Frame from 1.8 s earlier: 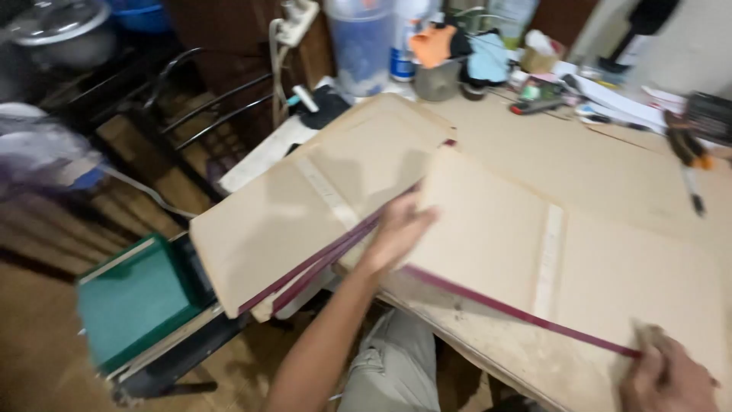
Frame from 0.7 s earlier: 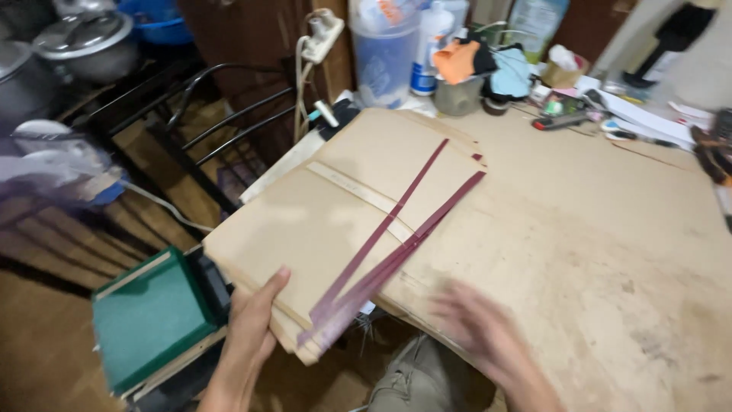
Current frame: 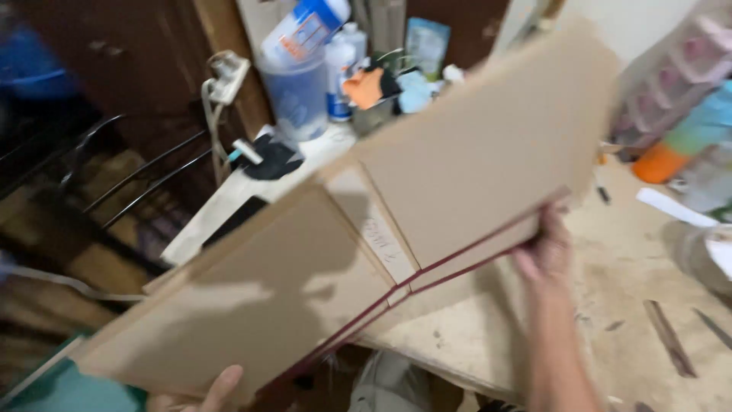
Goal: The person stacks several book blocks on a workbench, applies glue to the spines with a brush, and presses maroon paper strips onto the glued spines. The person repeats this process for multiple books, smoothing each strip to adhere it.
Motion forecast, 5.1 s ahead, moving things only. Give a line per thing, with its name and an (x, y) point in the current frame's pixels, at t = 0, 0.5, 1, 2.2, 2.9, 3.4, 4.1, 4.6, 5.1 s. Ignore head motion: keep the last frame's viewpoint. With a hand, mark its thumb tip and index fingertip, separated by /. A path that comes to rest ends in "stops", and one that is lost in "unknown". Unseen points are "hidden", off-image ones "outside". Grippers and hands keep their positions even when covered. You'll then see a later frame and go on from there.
tan book cover with maroon edge: (364, 223) (486, 287) (484, 259) (542, 139) (471, 328) (503, 320) (518, 324) (495, 320) (510, 324)
stack of tan book covers: (372, 235) (489, 268) (490, 246) (542, 146) (481, 332) (513, 324) (530, 329) (524, 327) (524, 331)
left hand: (237, 373)/(213, 354) (324, 308)/(290, 263) (358, 284)/(336, 252) (385, 265)/(380, 246) (357, 312)/(343, 285) (389, 301)/(367, 275) (395, 303)/(371, 275) (473, 381)/(481, 371) (519, 398)/(518, 397)
right hand: (542, 209)/(535, 196) (674, 323)/(671, 279) (625, 221)/(667, 161) outside (699, 393)/(693, 395) (729, 405)/(708, 407) outside outside outside

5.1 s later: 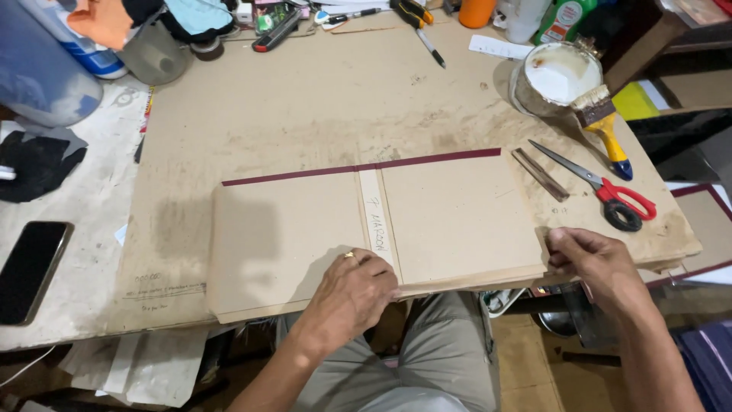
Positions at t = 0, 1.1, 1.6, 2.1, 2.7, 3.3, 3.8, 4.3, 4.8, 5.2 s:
tan book cover with maroon edge: (374, 227) (382, 213) (382, 215) (380, 220) (377, 219) (377, 214) (378, 217) (375, 210) (379, 208) (382, 210)
left hand: (393, 293)/(393, 291) (232, 279)/(216, 259) (235, 288)/(211, 253) (406, 300)/(401, 282) (404, 297)/(398, 281) (390, 287)/(392, 286) (359, 278)/(352, 269) (229, 263)/(214, 243) (228, 270)/(211, 249) (320, 280)/(317, 274)

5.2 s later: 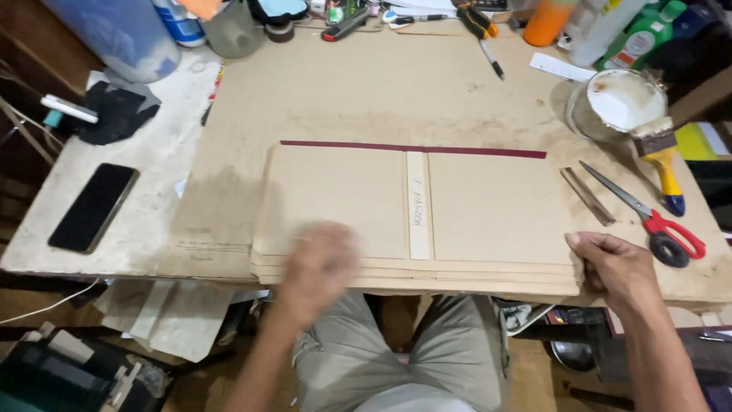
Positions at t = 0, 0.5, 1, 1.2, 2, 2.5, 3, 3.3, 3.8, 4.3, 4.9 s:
tan book cover with maroon edge: (417, 207) (416, 207) (423, 200) (415, 205) (419, 196) (418, 200) (418, 201) (419, 200) (421, 197) (419, 191) (419, 189)
left hand: (354, 260)/(352, 254) (432, 291)/(426, 287) (433, 274)/(430, 268) (382, 263)/(371, 241) (271, 236)/(256, 220) (276, 245)/(252, 217) (431, 295)/(425, 286) (430, 281)/(427, 280) (255, 224)/(217, 212) (273, 234)/(261, 221) (273, 232)/(258, 220)
right hand: (570, 238)/(571, 238) (570, 240)/(570, 241) (594, 232)/(576, 245) (577, 239)/(574, 235) (553, 237)/(567, 241) (573, 236)/(573, 233) (573, 239)/(574, 236) (596, 227)/(587, 246) (583, 234)/(586, 223) (574, 239)/(569, 230) (567, 230)/(570, 228)

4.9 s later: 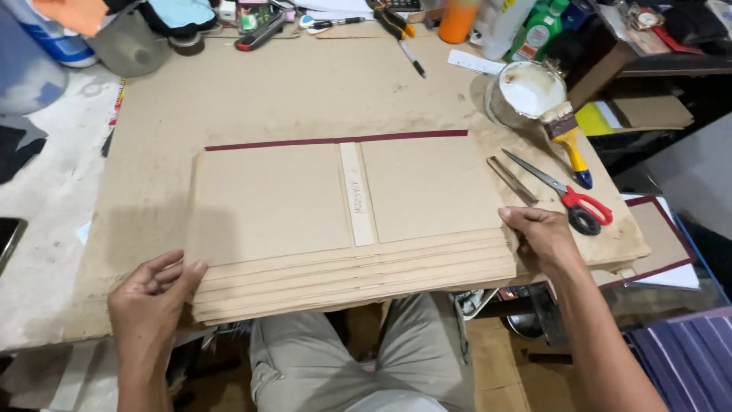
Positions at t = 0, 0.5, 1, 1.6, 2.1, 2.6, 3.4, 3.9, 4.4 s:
left hand: (202, 265)/(183, 253) (202, 269)/(163, 250) (386, 301)/(378, 287) (387, 276)/(382, 277) (197, 268)/(183, 251) (214, 265)/(190, 248) (213, 265)/(184, 251) (369, 306)/(367, 292) (343, 296)/(356, 293)

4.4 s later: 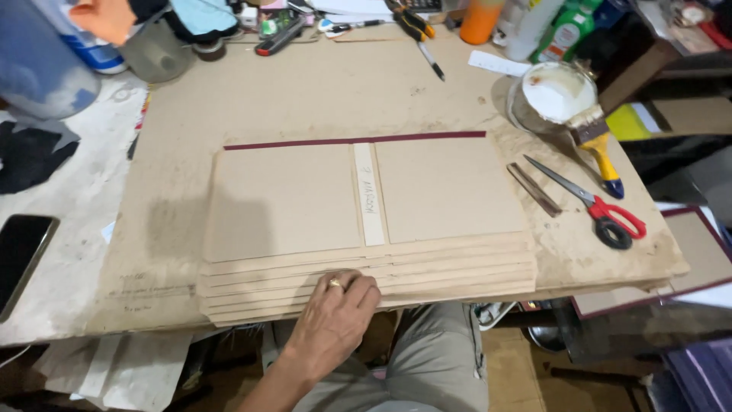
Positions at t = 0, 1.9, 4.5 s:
left hand: (358, 300)/(372, 297) (222, 265)/(211, 246) unknown

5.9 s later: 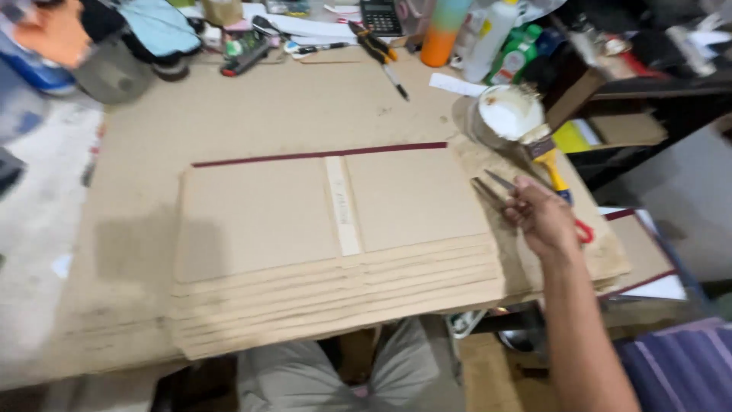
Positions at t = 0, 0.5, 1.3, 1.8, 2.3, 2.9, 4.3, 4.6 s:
brush with yellow and blue handle: (548, 162) (538, 156) (523, 102) (560, 93) (560, 119) (480, 269) (489, 305) (515, 301)
right hand: (513, 185)/(508, 185) (539, 149)/(532, 149) (509, 115)/(515, 119) (543, 107)/(545, 101) (540, 140)/(544, 138) (463, 279)/(470, 269) (473, 313)/(477, 300) (493, 307)/(502, 298)

